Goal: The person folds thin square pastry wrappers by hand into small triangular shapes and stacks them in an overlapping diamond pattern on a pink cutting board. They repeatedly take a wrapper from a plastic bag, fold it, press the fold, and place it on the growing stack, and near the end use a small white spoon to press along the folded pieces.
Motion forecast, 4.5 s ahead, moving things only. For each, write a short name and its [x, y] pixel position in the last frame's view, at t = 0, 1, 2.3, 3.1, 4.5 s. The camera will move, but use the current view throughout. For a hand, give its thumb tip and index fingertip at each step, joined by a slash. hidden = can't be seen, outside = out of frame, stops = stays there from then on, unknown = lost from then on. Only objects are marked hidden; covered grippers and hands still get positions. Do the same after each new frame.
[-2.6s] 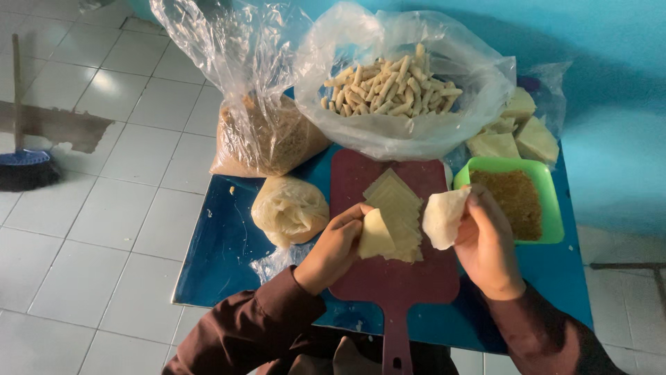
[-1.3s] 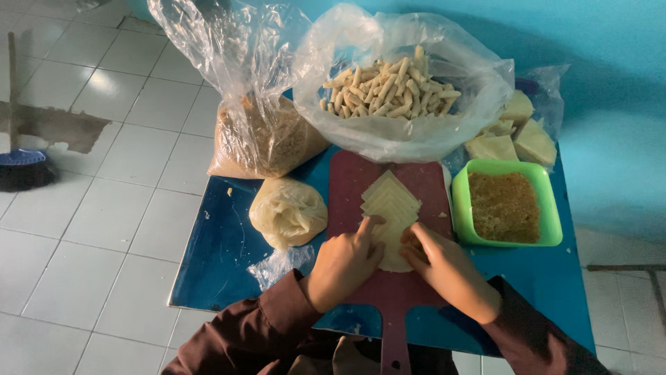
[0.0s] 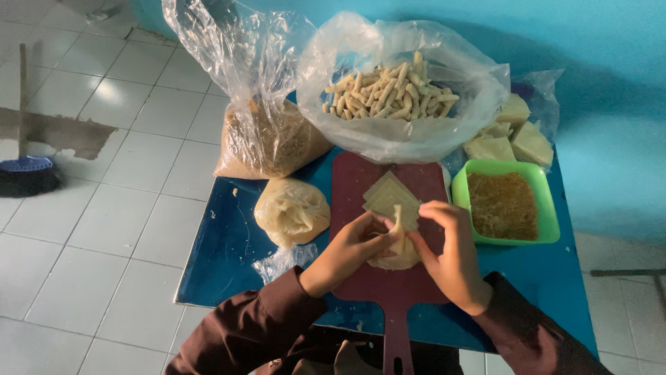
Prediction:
small stack of pastry wrappers: [393, 242] [387, 240] [393, 260] [382, 256] [390, 250]
thin square pastry wrapper: hidden [426, 221] [394, 236] hidden hidden
left hand: [392, 234]/[395, 229] [364, 224]/[368, 221] [386, 256]/[380, 227] [370, 240]/[377, 211] [388, 237]/[389, 221]
right hand: [413, 233]/[426, 211] [466, 209]/[456, 207] [408, 266]/[410, 243] [401, 269]/[398, 255] [412, 237]/[412, 234]

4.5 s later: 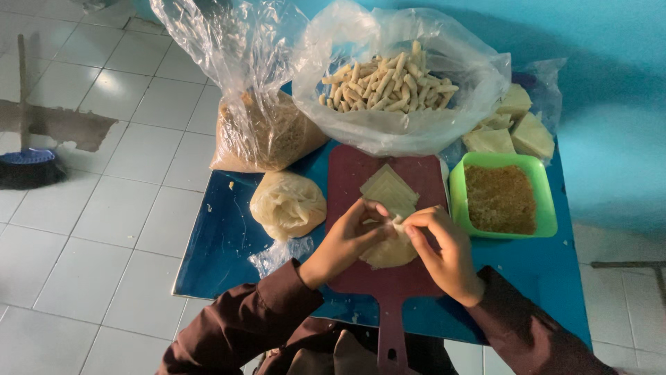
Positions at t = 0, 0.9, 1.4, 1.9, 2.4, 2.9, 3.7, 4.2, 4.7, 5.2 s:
small stack of pastry wrappers: [388, 243] [388, 243] [390, 241] [390, 247] [391, 255] [393, 256] [393, 257] [386, 251] stops
left hand: [386, 230]/[387, 214] [381, 210]/[397, 236] [388, 228]/[384, 224] [385, 235]/[379, 218] [384, 249]/[379, 216] [385, 251]/[381, 216] [387, 246]/[375, 206] [387, 237]/[391, 209] [388, 237]/[395, 210] [386, 251]/[396, 216]
right hand: [410, 230]/[410, 227] [406, 241]/[403, 235] [409, 226]/[405, 204] [401, 243]/[400, 213] [400, 254]/[398, 223] [402, 255]/[398, 224] [408, 247]/[409, 221] [399, 261]/[391, 235] [413, 238]/[404, 238] [417, 250]/[405, 220]

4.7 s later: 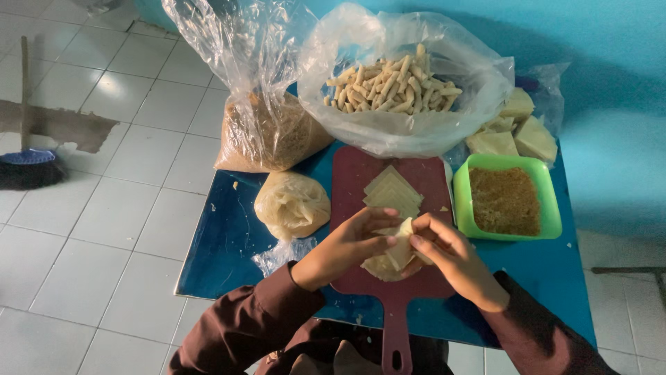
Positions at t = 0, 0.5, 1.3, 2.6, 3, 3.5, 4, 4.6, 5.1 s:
left hand: [391, 239]/[397, 212] [388, 253]/[399, 219] [392, 241]/[390, 243] [392, 247]/[390, 244] [391, 253]/[385, 251] [391, 252]/[388, 247] [390, 252]/[387, 248] [394, 258]/[385, 251] [395, 264]/[383, 256]
right hand: [416, 240]/[406, 241] [420, 253]/[407, 222] [415, 247]/[403, 221] [409, 248]/[408, 236] [409, 247]/[409, 243] [409, 254]/[406, 242] [411, 248]/[404, 245] [406, 253]/[404, 248] [411, 245]/[408, 246]

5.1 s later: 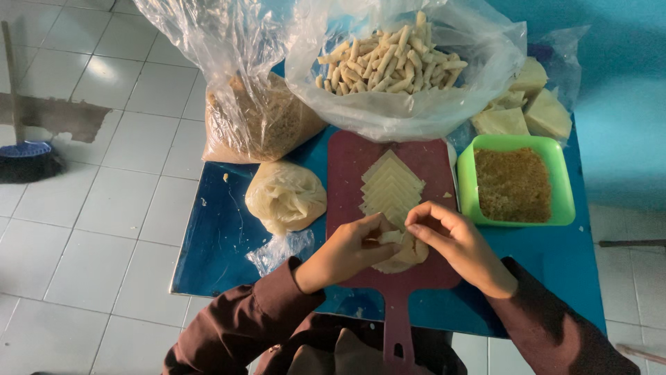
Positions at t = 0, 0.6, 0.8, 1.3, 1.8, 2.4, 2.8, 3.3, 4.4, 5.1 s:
left hand: [397, 250]/[385, 242] [389, 246]/[393, 224] [391, 248]/[402, 230] [386, 227]/[394, 223] [380, 219]/[385, 211] [390, 234]/[394, 227] [391, 237]/[396, 226] [387, 231]/[387, 223] [383, 252]/[387, 227] [387, 253]/[389, 230]
right hand: [413, 230]/[410, 231] [419, 230]/[402, 224] [421, 243]/[406, 217] [432, 235]/[406, 218] [428, 236]/[423, 225] [417, 227]/[412, 225] [408, 228]/[402, 223] [416, 245]/[405, 211] [406, 247]/[399, 219] [407, 251]/[402, 217]

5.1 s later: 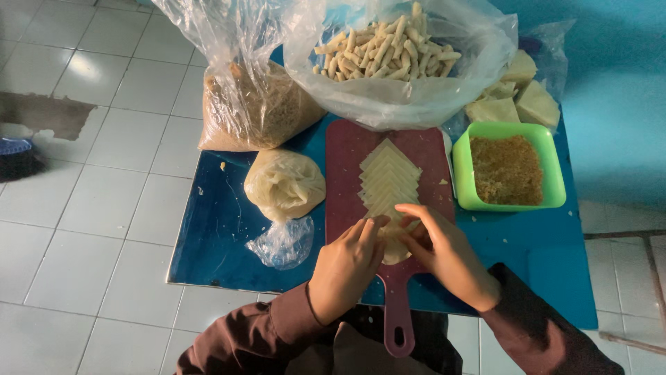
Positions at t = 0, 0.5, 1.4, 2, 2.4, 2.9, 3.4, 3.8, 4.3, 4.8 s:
green tub of brown filling: [509, 167] [509, 167] [509, 167] [509, 167] [509, 167] [509, 167] [512, 166] [521, 171] [533, 177] [534, 180]
left hand: [383, 242]/[385, 220] [381, 242]/[384, 221] [379, 226]/[377, 219] [381, 241]/[388, 219] [367, 242]/[374, 217] [308, 194]/[286, 179] [316, 202]/[283, 184] [324, 205]/[322, 189] [326, 197]/[333, 183] [338, 196]/[333, 170]
right hand: [403, 241]/[397, 207] [406, 244]/[397, 213] [411, 235]/[404, 220] [414, 239]/[399, 221] [416, 233]/[407, 219] [426, 213]/[424, 204] [462, 167]/[468, 174] [468, 170]/[472, 171] [470, 162]/[477, 162] [459, 160]/[470, 154]

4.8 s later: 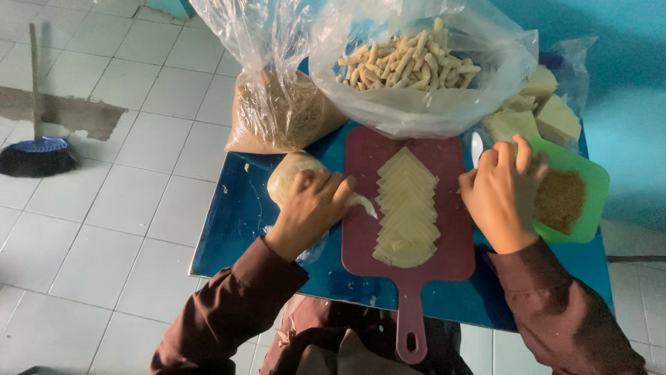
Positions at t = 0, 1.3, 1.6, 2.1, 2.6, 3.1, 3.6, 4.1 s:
plastic piping bag of pale paste: [305, 185] [305, 184] [303, 185] [303, 187] [303, 185] [303, 188] [307, 189] [324, 206]
small white plastic spoon: [478, 151] [480, 159] [481, 160] [484, 158] [486, 159] [485, 167] stops
left hand: [353, 202]/[350, 176] [341, 191]/[342, 183] [342, 200]/[355, 182] [352, 204]/[347, 195] [334, 212]/[347, 187] [343, 214]/[341, 197] [346, 221]/[348, 202] [373, 232]/[376, 221]
right hand: [476, 171]/[488, 166] [480, 183]/[486, 179] [483, 184]/[489, 181] [484, 186]/[490, 183] [484, 186]/[491, 184] [485, 190]/[492, 189] [496, 195]/[502, 191] [494, 196]/[500, 192]

